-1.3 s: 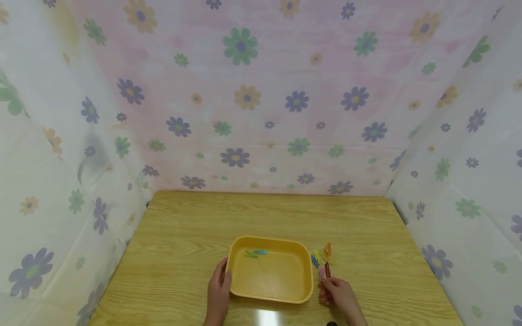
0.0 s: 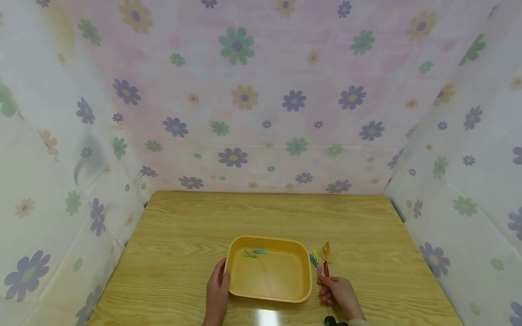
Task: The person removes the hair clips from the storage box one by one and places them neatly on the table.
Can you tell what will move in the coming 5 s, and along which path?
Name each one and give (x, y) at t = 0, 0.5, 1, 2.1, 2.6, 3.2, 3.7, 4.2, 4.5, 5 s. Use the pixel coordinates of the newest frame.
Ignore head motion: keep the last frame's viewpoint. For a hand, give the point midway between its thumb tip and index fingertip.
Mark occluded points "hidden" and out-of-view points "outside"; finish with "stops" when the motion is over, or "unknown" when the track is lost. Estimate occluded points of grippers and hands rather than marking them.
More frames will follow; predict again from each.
right hand: (323, 281) (329, 283) (330, 281) (323, 265) (316, 261) (303, 251) (294, 246) (282, 247) (278, 248) (275, 246)

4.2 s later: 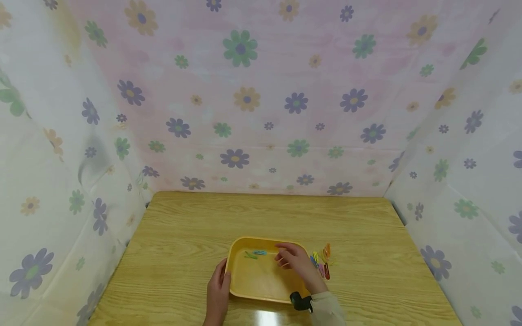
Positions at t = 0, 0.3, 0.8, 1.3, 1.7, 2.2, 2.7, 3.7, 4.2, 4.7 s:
light blue hair clip: (260, 253) (260, 253) (260, 253) (260, 253) (260, 253) (260, 253) (257, 255) (259, 263) (262, 264) (265, 256)
right hand: (283, 248) (279, 249) (276, 248) (272, 250) (267, 252) (264, 254) (262, 256) (266, 266) (270, 268) (272, 262)

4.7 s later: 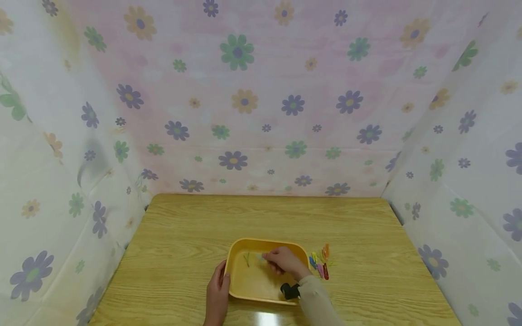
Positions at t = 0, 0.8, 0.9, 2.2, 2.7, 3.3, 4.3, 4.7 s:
light blue hair clip: (263, 256) (267, 255) (267, 255) (293, 258) (300, 256) (309, 257) (316, 266) (319, 268)
right hand: (271, 263) (278, 260) (278, 260) (301, 265) (309, 263) (315, 262) (323, 274) (325, 276)

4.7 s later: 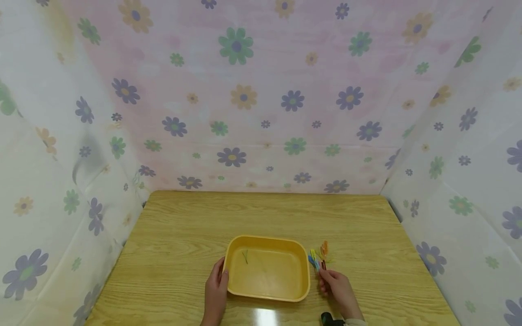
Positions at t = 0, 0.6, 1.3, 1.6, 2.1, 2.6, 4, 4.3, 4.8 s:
light blue hair clip: (317, 265) (326, 268) stops
right hand: (323, 274) (333, 275) (336, 274) (336, 274) (335, 275) (333, 275) (335, 273) (334, 268) (324, 258)

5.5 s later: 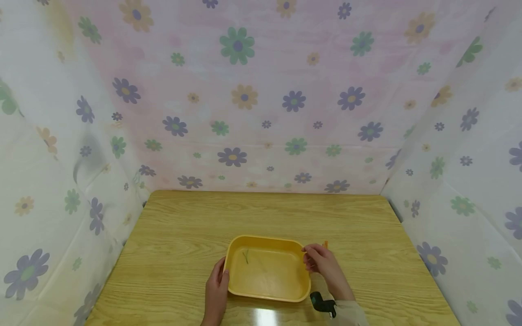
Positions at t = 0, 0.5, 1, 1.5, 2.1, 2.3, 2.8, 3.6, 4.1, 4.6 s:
right hand: (310, 250) (294, 248) (282, 250) (271, 250) (259, 255) (256, 254) (250, 253) (249, 261) (251, 265) (251, 270)

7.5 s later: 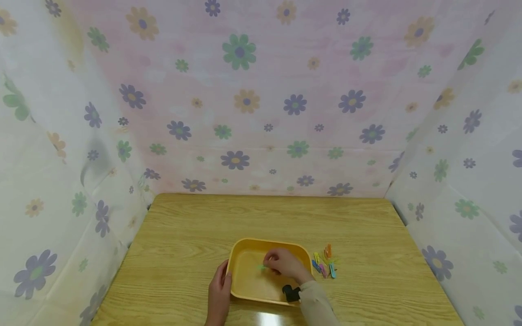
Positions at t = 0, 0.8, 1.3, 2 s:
green hair clip: (263, 267) (269, 264) (277, 259) (291, 256)
right hand: (269, 265) (278, 266) (285, 261) (299, 259)

